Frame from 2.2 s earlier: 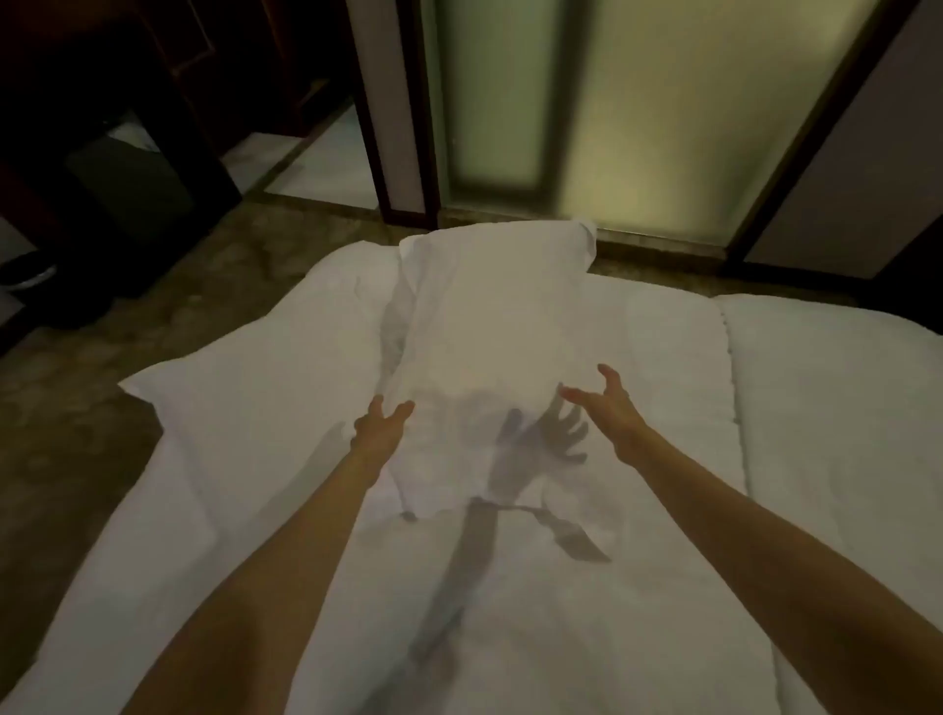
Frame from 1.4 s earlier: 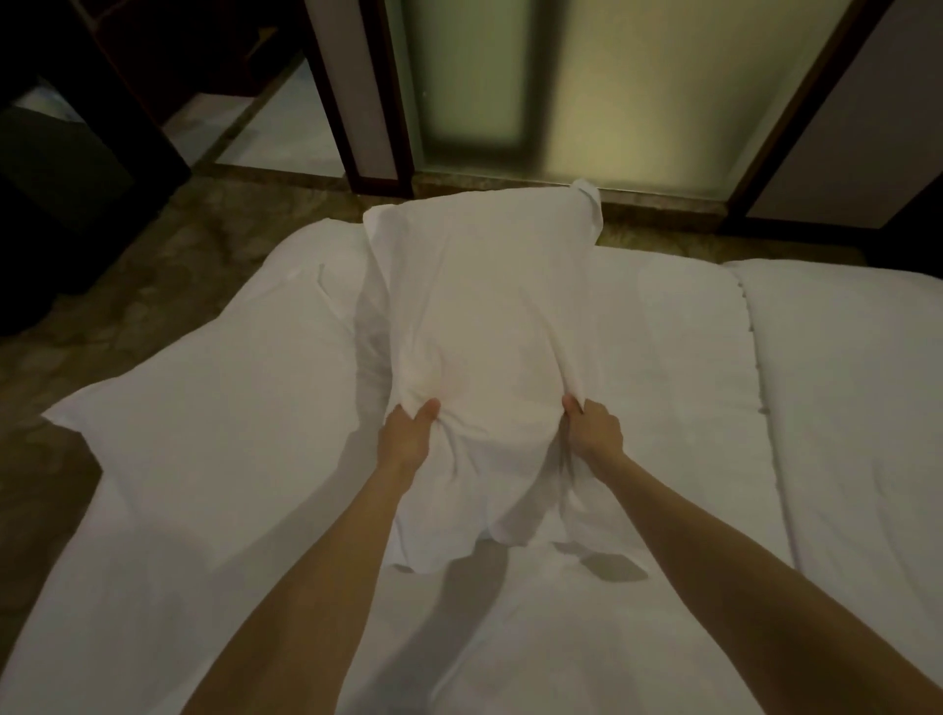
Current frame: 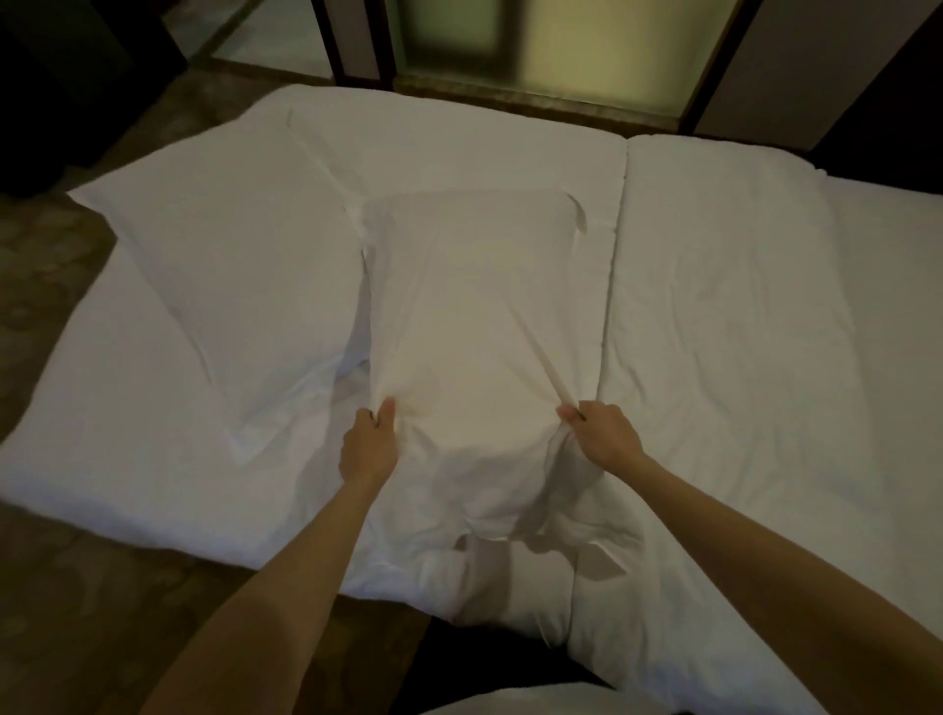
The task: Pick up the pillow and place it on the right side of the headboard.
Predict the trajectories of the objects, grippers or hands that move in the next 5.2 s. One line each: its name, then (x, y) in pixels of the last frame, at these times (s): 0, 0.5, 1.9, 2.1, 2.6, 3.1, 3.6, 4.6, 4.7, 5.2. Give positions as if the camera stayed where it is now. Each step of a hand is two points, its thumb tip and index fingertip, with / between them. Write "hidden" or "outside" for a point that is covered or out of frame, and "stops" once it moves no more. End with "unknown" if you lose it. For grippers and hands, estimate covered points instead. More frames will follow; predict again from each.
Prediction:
plump white pillow: (479, 366) (463, 369) (854, 446) (918, 482) outside outside outside outside stops
left hand: (385, 398)/(380, 422) (393, 298)/(373, 321) (837, 363)/(851, 389) outside/(909, 385) outside outside outside outside outside outside
right hand: (562, 404)/(575, 430) (526, 316)/(562, 338) outside outside outside outside outside outside outside outside

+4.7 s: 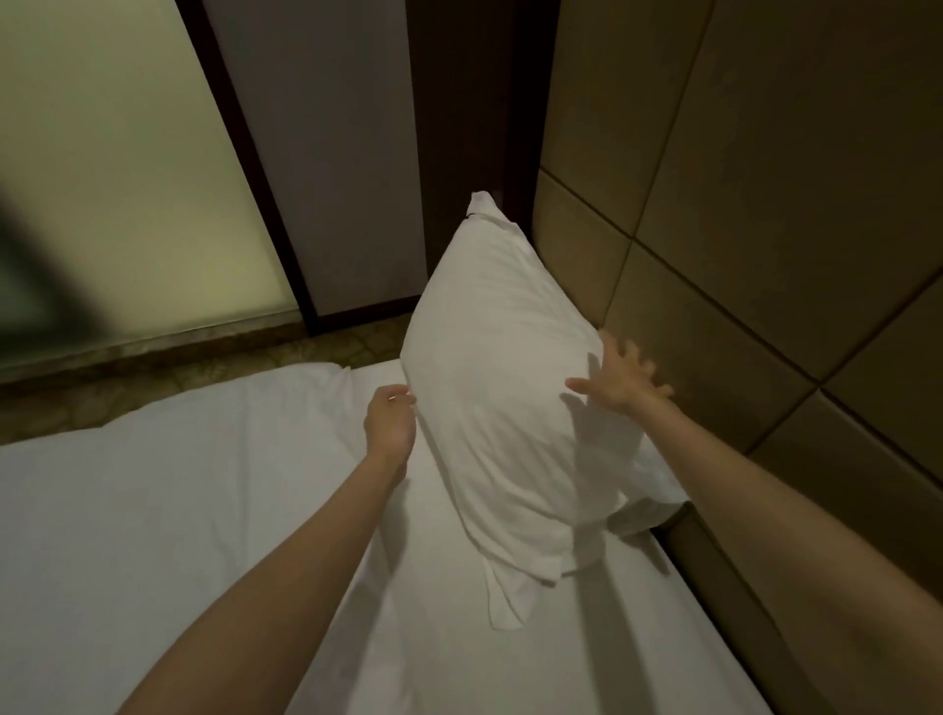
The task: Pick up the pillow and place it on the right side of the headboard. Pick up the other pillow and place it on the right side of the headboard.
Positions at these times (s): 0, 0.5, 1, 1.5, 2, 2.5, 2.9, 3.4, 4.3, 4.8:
plump white pillow: (508, 401) (513, 398) (527, 403) (534, 382) stops
left hand: (398, 400)/(409, 389) (415, 418)/(439, 410) (445, 443)/(474, 442) (342, 655)/(421, 670) unknown
right hand: (566, 383)/(605, 330) (633, 372)/(640, 369) (712, 416)/(699, 420) (823, 631)/(797, 628) unknown

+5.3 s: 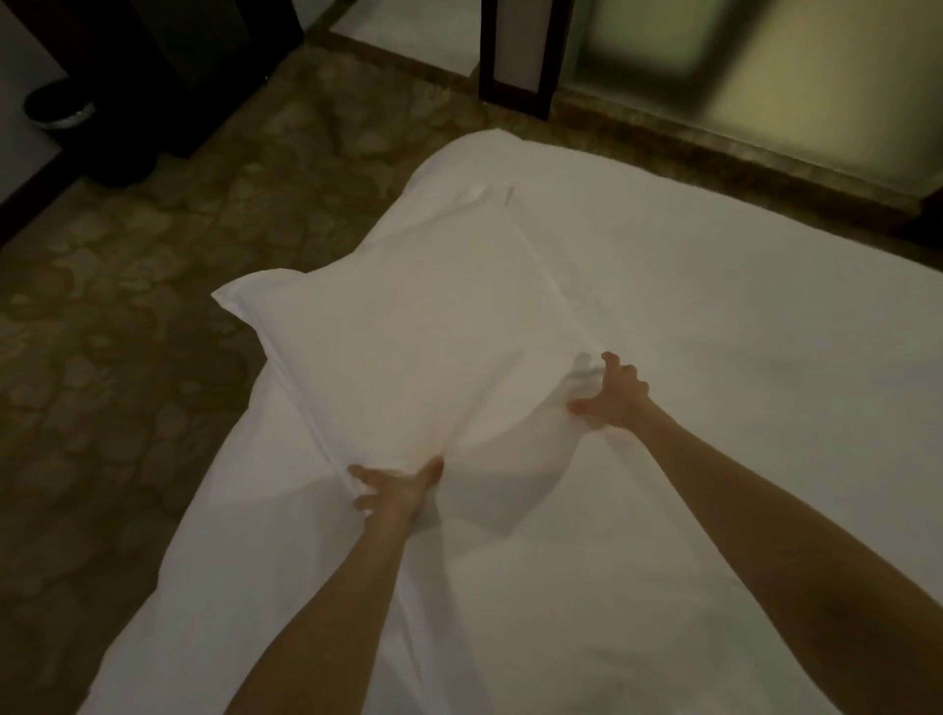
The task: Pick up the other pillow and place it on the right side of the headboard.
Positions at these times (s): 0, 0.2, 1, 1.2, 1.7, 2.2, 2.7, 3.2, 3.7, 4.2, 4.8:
flatter white pillow: (494, 435) (494, 439) (508, 474) (548, 513) outside outside hidden hidden hidden outside outside
left hand: (443, 458)/(349, 472) (444, 456)/(354, 474) (454, 488)/(381, 480) (478, 507)/(413, 478) (721, 677)/(627, 569) outside unknown
right hand: (567, 398)/(604, 362) (550, 411)/(595, 381) (587, 442)/(627, 433) (659, 471)/(713, 477) outside unknown

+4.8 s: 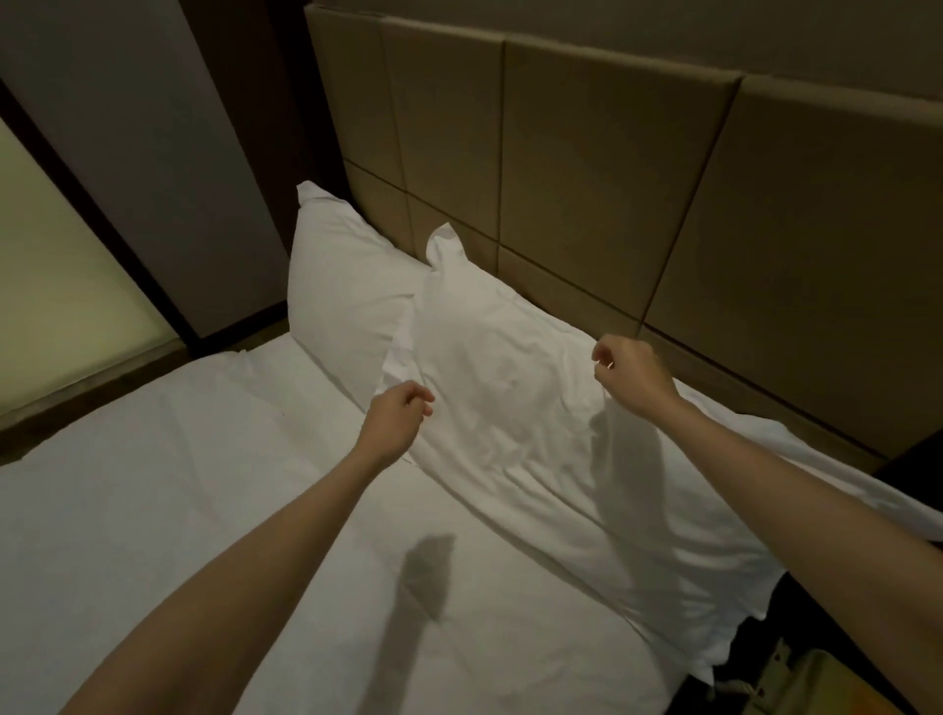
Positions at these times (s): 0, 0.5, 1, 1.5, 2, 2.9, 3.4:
plump white pillow: (351, 288) (351, 288) (351, 288) (351, 288) (351, 288) (343, 301) (364, 316)
flatter white pillow: (567, 450) (584, 455) (581, 462) (542, 426) stops
left hand: (416, 401)/(434, 403) (489, 362)/(510, 322) (510, 317)/(522, 306) (502, 324)/(506, 316) (357, 318)/(368, 319) (268, 327)/(279, 323) (301, 359)/(312, 355)
right hand: (601, 365)/(595, 356) (578, 422)/(609, 379) (597, 354)/(611, 369) (629, 376)/(623, 370) (463, 303)/(455, 297) (338, 208)/(350, 206) (413, 292)/(414, 282)

